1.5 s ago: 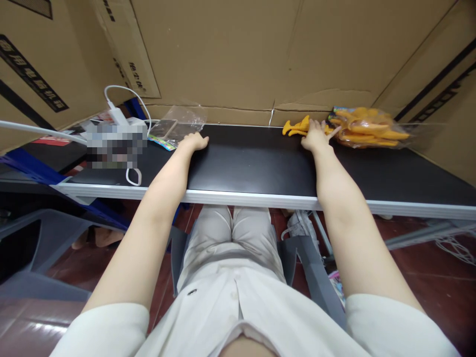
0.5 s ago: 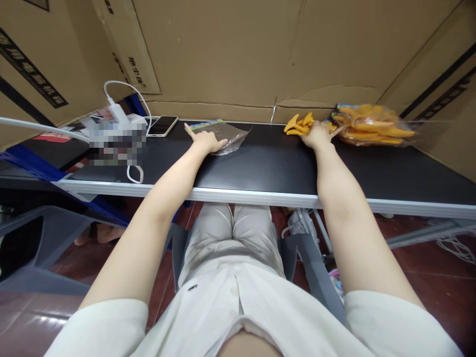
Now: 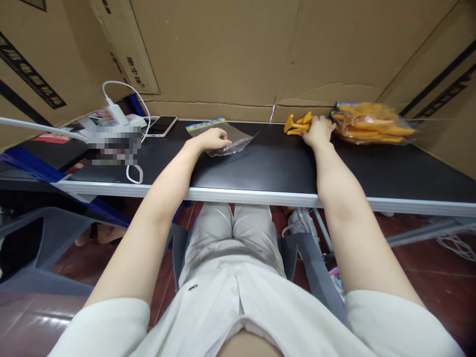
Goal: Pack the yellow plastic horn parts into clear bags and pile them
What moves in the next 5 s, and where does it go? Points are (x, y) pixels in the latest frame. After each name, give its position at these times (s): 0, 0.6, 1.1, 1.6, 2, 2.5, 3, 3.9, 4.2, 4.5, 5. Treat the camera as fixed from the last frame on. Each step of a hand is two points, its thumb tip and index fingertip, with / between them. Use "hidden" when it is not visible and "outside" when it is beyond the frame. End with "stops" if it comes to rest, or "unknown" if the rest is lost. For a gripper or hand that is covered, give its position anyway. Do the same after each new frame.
clear plastic bag with colorful header: (222, 137) (221, 132) (222, 133) (227, 136) (232, 137) (240, 134) (245, 136) (250, 136) stops
yellow plastic horn: (300, 131) (258, 119) (252, 143) (242, 141) (240, 144) (246, 137) (244, 136) (240, 135) (237, 138) (236, 140) (237, 142)
left hand: (230, 146)/(225, 146) (231, 137)/(232, 142) (229, 134)/(234, 132) (238, 131)/(240, 134) (209, 123)/(204, 128) (218, 116)/(215, 128) (222, 116)/(222, 131) (220, 121)/(222, 137) (220, 119)/(223, 134) (224, 118)/(225, 133) (235, 122)/(233, 137)
right hand: (299, 128)/(303, 122) (257, 120)/(266, 120) (256, 152)/(258, 143) (242, 149)/(241, 142) (245, 152)/(247, 151) (247, 145)/(253, 141) (250, 143)/(253, 139) (243, 145)/(251, 136) (242, 146)/(246, 139) (242, 149)/(244, 141) (242, 149)/(244, 143)

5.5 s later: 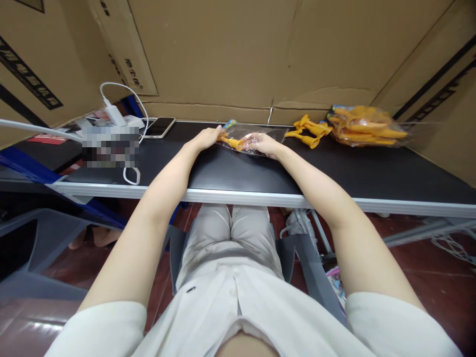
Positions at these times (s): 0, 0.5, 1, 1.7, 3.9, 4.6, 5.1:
clear plastic bag with colorful header: (249, 138) (236, 134) (226, 134) (225, 135) (247, 144) (249, 141) (245, 139)
yellow plastic horn: (231, 142) (221, 139) (212, 139) (212, 139) hidden hidden (226, 145)
yellow plastic horn: (303, 138) (303, 138) (303, 138) (290, 137) (243, 140) (239, 134) (232, 134)
left hand: (223, 123)/(226, 135) (214, 128)/(213, 132) (205, 134)/(204, 128) (205, 136)/(204, 131) unknown
right hand: (240, 151)/(242, 144) (282, 135)/(279, 130) (284, 138)/(295, 128) (282, 143)/(291, 142) (244, 149)/(247, 142) (246, 144)/(248, 138) (300, 133)/(305, 122)

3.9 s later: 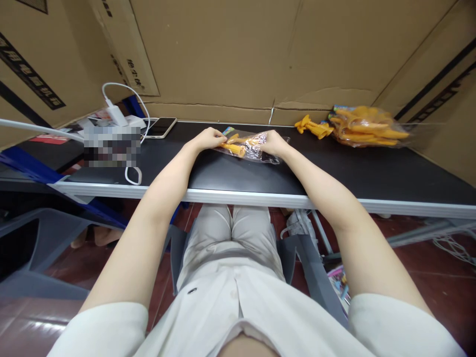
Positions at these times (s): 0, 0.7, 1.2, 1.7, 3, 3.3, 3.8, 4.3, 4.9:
clear plastic bag with colorful header: (248, 145) (250, 141) (246, 140) (241, 140) (238, 139) (238, 140) (237, 140) stops
yellow plastic horn: (244, 141) (240, 134) (234, 134) (228, 135) (227, 135) (227, 135) (227, 134) (227, 135) (234, 138)
yellow plastic horn: (315, 129) (315, 129) (315, 129) (315, 129) (292, 126) (275, 145) (275, 138) (272, 142) (263, 141)
right hand: (246, 150)/(248, 142) (247, 144)/(249, 138) (302, 134)/(306, 122) (308, 139)/(320, 126) (268, 128)/(274, 128) (266, 148)/(265, 142) (278, 145)/(277, 145) (273, 148)/(276, 146) (264, 144)/(264, 144)

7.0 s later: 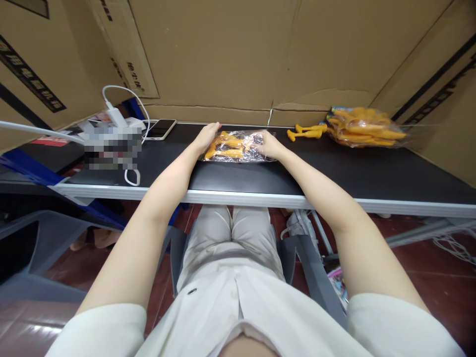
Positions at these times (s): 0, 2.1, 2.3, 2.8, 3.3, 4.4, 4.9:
clear plastic bag with colorful header: (239, 147) (254, 143) (254, 144) (253, 143) hidden (235, 135) (238, 137)
yellow plastic horn: (226, 154) (235, 148) (235, 149) (234, 148) hidden (221, 141) (224, 142)
yellow plastic horn: (230, 141) (239, 138) (239, 138) (238, 137) hidden (223, 131) (226, 132)
yellow plastic horn: (245, 145) (254, 145) (254, 146) (255, 146) hidden (236, 138) hidden
yellow plastic horn: (306, 134) (306, 134) (297, 135) (296, 139) (291, 147) (280, 132) (264, 138)
left hand: (222, 121)/(226, 126) (231, 136)/(231, 140) (229, 138)/(226, 147) (227, 139)/(225, 146) unknown
right hand: (247, 148)/(245, 141) (297, 123)/(295, 121) (302, 133)/(302, 126) (296, 136)/(295, 136) (283, 139)/(283, 140) (279, 139)/(283, 137) (260, 143)/(265, 142)

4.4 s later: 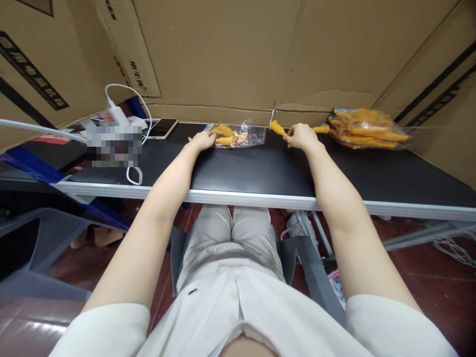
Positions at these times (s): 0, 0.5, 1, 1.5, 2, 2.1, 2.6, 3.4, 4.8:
clear plastic bag with colorful header: (237, 135) (239, 137) (245, 139) (246, 142) (246, 141) (248, 142) (252, 142) (254, 142) (250, 141)
yellow plastic horn: (222, 141) (226, 142) (231, 145) (236, 147) stops
yellow plastic horn: (225, 131) (228, 132) (234, 134) stops
yellow plastic horn: (283, 134) (268, 139) (260, 141) (252, 146) stops
yellow plastic horn: (317, 130) (317, 130) (317, 130) (317, 130) (317, 130) (317, 130) (317, 130) (313, 129) (293, 140)
left hand: (216, 136)/(215, 134) (222, 136)/(220, 136) (225, 136)/(225, 140) (233, 128)/(230, 138) (228, 126)/(228, 137) (228, 126)/(228, 137) (226, 131)/(226, 136) stops
right hand: (281, 140)/(285, 138) (262, 144)/(267, 142) (254, 147)/(261, 146) (253, 151)/(258, 150) (254, 154)/(257, 147) (257, 153)/(260, 149) (296, 141)/(300, 130) (300, 132)/(305, 124) (287, 148)/(293, 146)

